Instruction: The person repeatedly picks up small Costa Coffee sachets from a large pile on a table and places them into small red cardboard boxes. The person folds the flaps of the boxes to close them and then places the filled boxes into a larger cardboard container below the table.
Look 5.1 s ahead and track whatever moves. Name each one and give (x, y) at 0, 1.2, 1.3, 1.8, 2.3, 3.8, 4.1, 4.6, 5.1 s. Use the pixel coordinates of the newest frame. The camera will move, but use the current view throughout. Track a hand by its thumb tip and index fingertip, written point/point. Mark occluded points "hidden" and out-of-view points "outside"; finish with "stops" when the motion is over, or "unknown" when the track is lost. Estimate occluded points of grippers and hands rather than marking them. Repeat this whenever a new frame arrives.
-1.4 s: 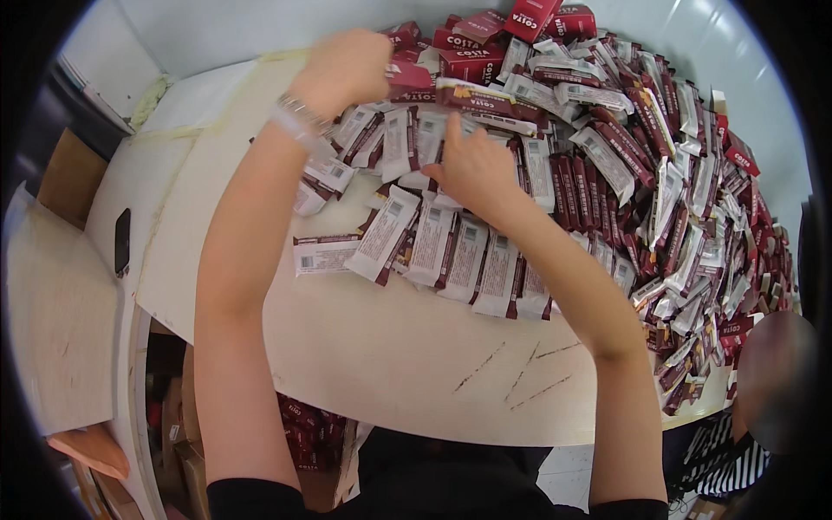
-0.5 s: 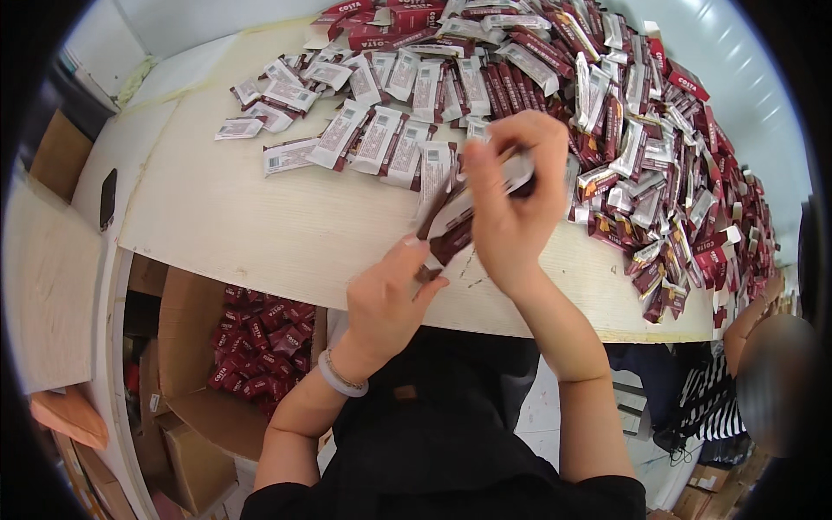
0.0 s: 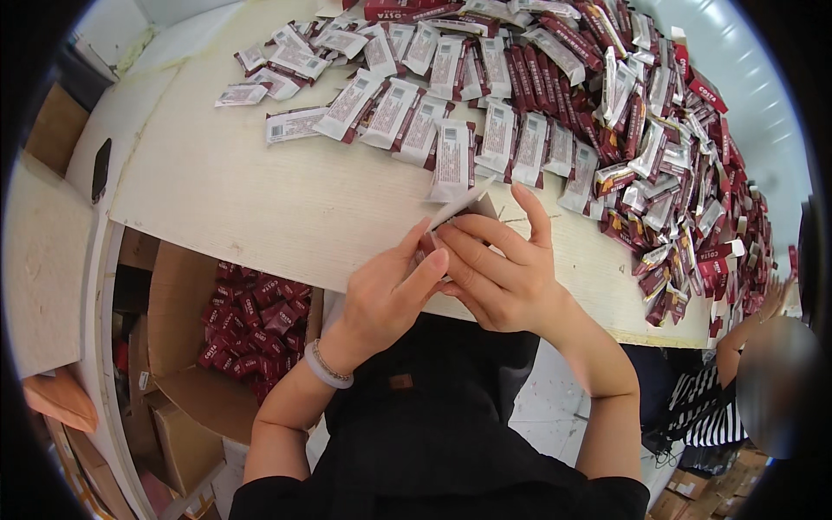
red Costa box: (455, 234) (447, 250) (447, 251) (440, 254) hidden hidden hidden hidden hidden
bunch of maroon and white sachets: (498, 136) (498, 136) (498, 136) (498, 136) (490, 133) (512, 236) (509, 240) (453, 261) hidden
left hand: (439, 274)/(445, 244) (442, 279)/(417, 236) (443, 280)/(416, 237) (426, 275)/(411, 238) (256, 135)/(255, 100) (461, 303)/(440, 220) (468, 292)/(436, 245) (449, 285)/(433, 260) (441, 300)/(454, 275)
right hand: (443, 287)/(448, 253) (457, 272)/(447, 237) (459, 273)/(448, 237) (447, 297)/(435, 218) (481, 140)/(497, 86) (501, 184)/(523, 171) (502, 210)/(529, 186) (451, 299)/(461, 253) (474, 283)/(457, 200)

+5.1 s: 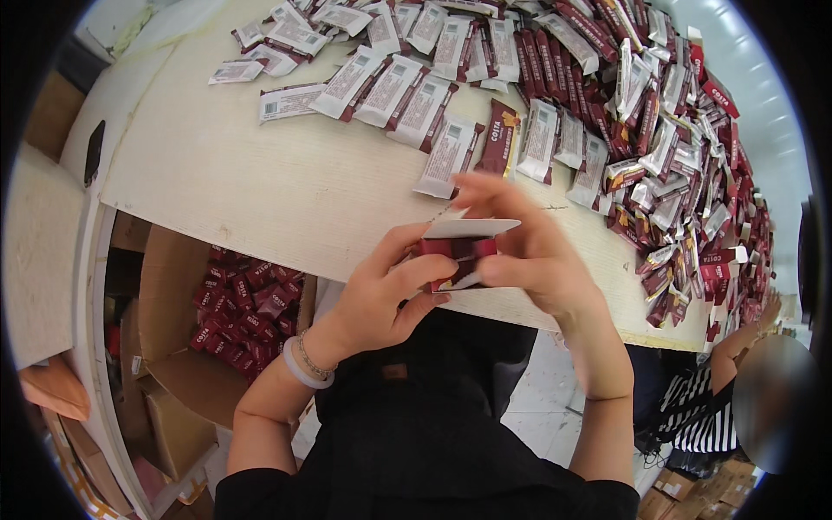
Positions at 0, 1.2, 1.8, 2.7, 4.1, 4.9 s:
red Costa box: (460, 253) (221, 290) hidden hidden hidden hidden
red Costa box: hidden hidden outside (458, 213) (471, 238) (477, 253)
bunch of maroon and white sachets: (473, 148) (473, 148) (498, 125) (511, 262) (485, 222) hidden
left hand: (439, 292)/(454, 266) (232, 319)/(225, 289) outside (431, 260)/(453, 213) (466, 269)/(457, 235) (461, 276)/(458, 228)
right hand: (476, 277)/(461, 186) (458, 197)/(416, 164) (481, 156)/(502, 103) (481, 248)/(481, 198) (467, 296)/(472, 246) (476, 283)/(457, 206)

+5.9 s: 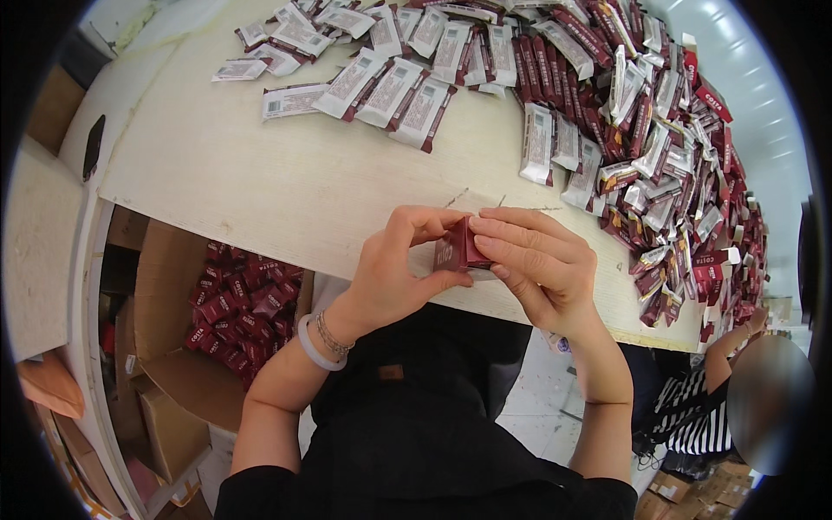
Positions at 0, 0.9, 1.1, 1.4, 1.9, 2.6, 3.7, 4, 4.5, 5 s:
red Costa box: (462, 247) (256, 318) (268, 349) hidden hidden hidden hidden hidden hidden hidden
red Costa box: hidden hidden hidden hidden outside (512, 224) (505, 266) (490, 265) (437, 253) hidden
bunch of maroon and white sachets: (407, 103) (393, 92) (411, 124) (412, 158) (449, 188) (571, 202) hidden hidden hidden hidden
left hand: (471, 275)/(447, 217) (246, 329)/(240, 308) (245, 329)/(246, 324) (235, 271)/(248, 243) outside (508, 232)/(516, 180) (469, 283)/(473, 236) (472, 289)/(449, 253) (421, 285)/(420, 249) (244, 124)/(245, 98)
right hand: (492, 262)/(482, 240) (408, 161)/(364, 116) (444, 144)/(391, 108) (439, 182)/(395, 144) (448, 209)/(430, 180) (541, 167)/(591, 161) (502, 304)/(480, 236) (497, 299)/(497, 255) (477, 307)/(450, 236) (419, 141)/(385, 104)

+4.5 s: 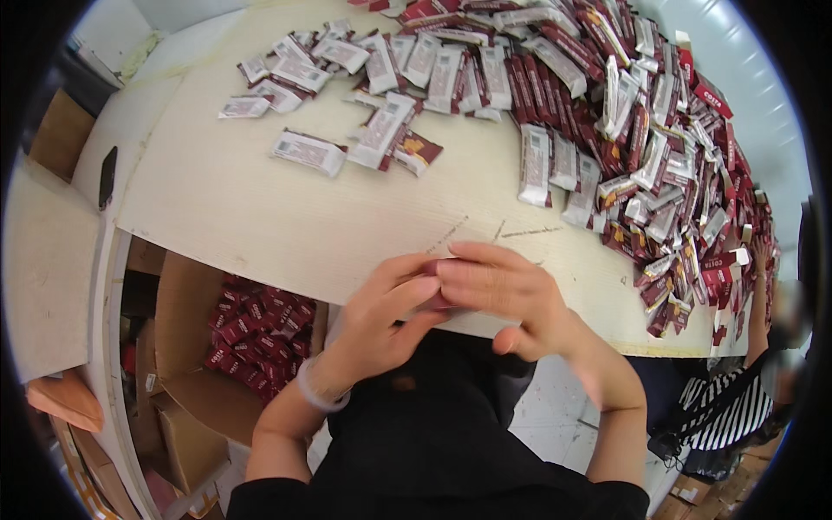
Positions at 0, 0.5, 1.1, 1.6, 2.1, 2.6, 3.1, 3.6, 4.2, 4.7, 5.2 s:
red Costa box: hidden outside outside (425, 209) (414, 258) (483, 269) (478, 282) (485, 287) (461, 292) (289, 309) hidden
bunch of maroon and white sachets: (394, 136) (411, 137) (463, 162) (550, 261) (560, 243) (568, 269) (478, 278) hidden hidden hidden hidden
white-backed sachet: (309, 152) (309, 152) (309, 152) (309, 152) (309, 152) (309, 152) (309, 152) (309, 152) (309, 152) (309, 152) (377, 111)
left hand: (428, 314)/(423, 283) (255, 163)/(254, 138) (375, 11)/outside (438, 242)/(458, 213) (430, 269)/(431, 189) (488, 305)/(478, 281) (481, 312)/(456, 295) (466, 320)/(478, 298) (462, 316)/(433, 287) (305, 338)/(286, 315) (317, 21)/outside
right hand: (477, 337)/(451, 271) (424, 170)/(390, 135) (467, 198)/(441, 154) (572, 199)/(557, 198) (600, 221)/(607, 214) (573, 226)/(628, 200) (459, 331)/(480, 267) (490, 311)/(463, 242) (479, 320)/(469, 293) (368, 288)/(355, 227) (371, 133)/(363, 87)

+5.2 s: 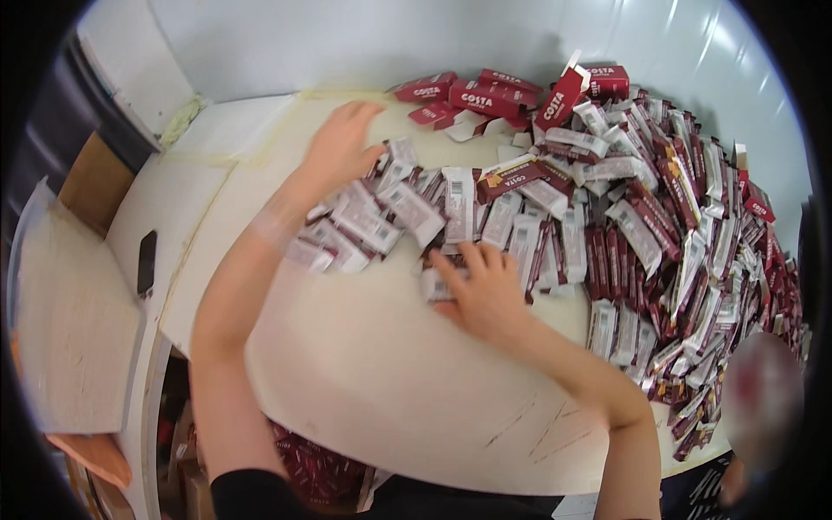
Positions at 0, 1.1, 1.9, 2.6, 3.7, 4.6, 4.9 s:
red Costa box: hidden (469, 442) (538, 464) (494, 453) (533, 461) (533, 458) (537, 467)
white-backed sachet: (449, 283) (527, 325) stops
maroon Costa sachet: hidden (549, 388) (609, 415) (559, 416) stops
bunch of maroon and white sachets: hidden hidden hidden (601, 289) (570, 502) (533, 460) hidden
left hand: (377, 151)/(380, 111) (442, 415)/(468, 387) (511, 479)/(539, 469) (480, 466)/(472, 468) (520, 475)/(521, 474) (504, 478)/(523, 474) (501, 478)/(518, 465)
right hand: (440, 301)/(435, 254) (545, 391)/(560, 358) (596, 371)/(597, 352) (570, 311)/(606, 273) (564, 504)/(595, 474) (560, 492)/(576, 474) (529, 497)/(512, 448)

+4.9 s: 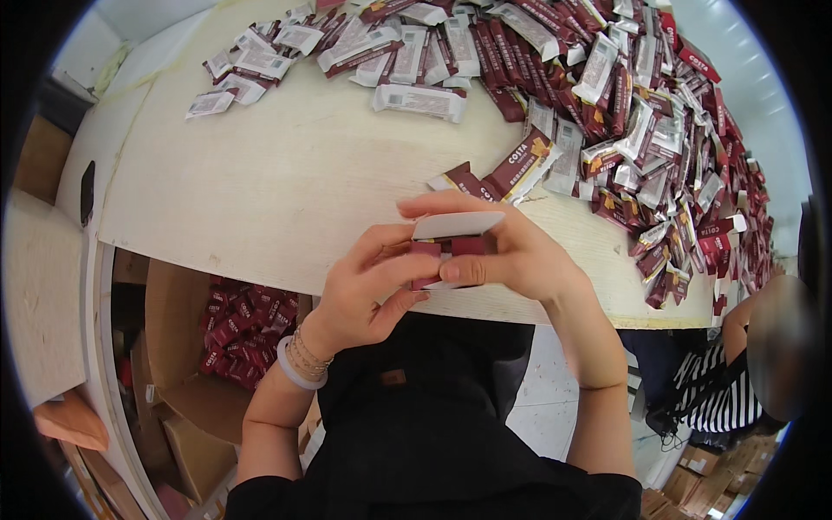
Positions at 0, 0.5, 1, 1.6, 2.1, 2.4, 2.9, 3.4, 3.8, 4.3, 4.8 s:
red Costa box: (452, 253) (438, 267) (433, 264) hidden hidden hidden hidden hidden hidden hidden hidden
red Costa box: outside outside outside outside (326, 12) (316, 8) (280, 99) (439, 264) (440, 267) (415, 285) (422, 290)
maroon Costa sachet: (524, 165) (524, 165) (524, 165) (519, 139) hidden hidden hidden hidden hidden hidden hidden
bunch of maroon and white sachets: hidden hidden hidden hidden (484, 129) (479, 119) (502, 143) (500, 210) (495, 227) (426, 269) hidden
left hand: (419, 290)/(426, 251) (423, 289)/(392, 256) (426, 289)/(410, 251) (246, 223)/(244, 182) (328, 10)/outside (297, 16)/outside (267, 114)/(216, 31) (413, 297)/(389, 193) (464, 291)/(409, 230) (422, 306)/(409, 273) (403, 306)/(387, 265)
right hand: (443, 284)/(409, 220) (453, 298)/(434, 271) (424, 345)/(410, 283) (525, 149)/(519, 112) (495, 162)/(505, 123) (466, 142)/(475, 101) (478, 138)/(473, 115) (527, 115)/(524, 113) (450, 231)/(469, 185) (429, 317)/(430, 280) (421, 335)/(387, 270)

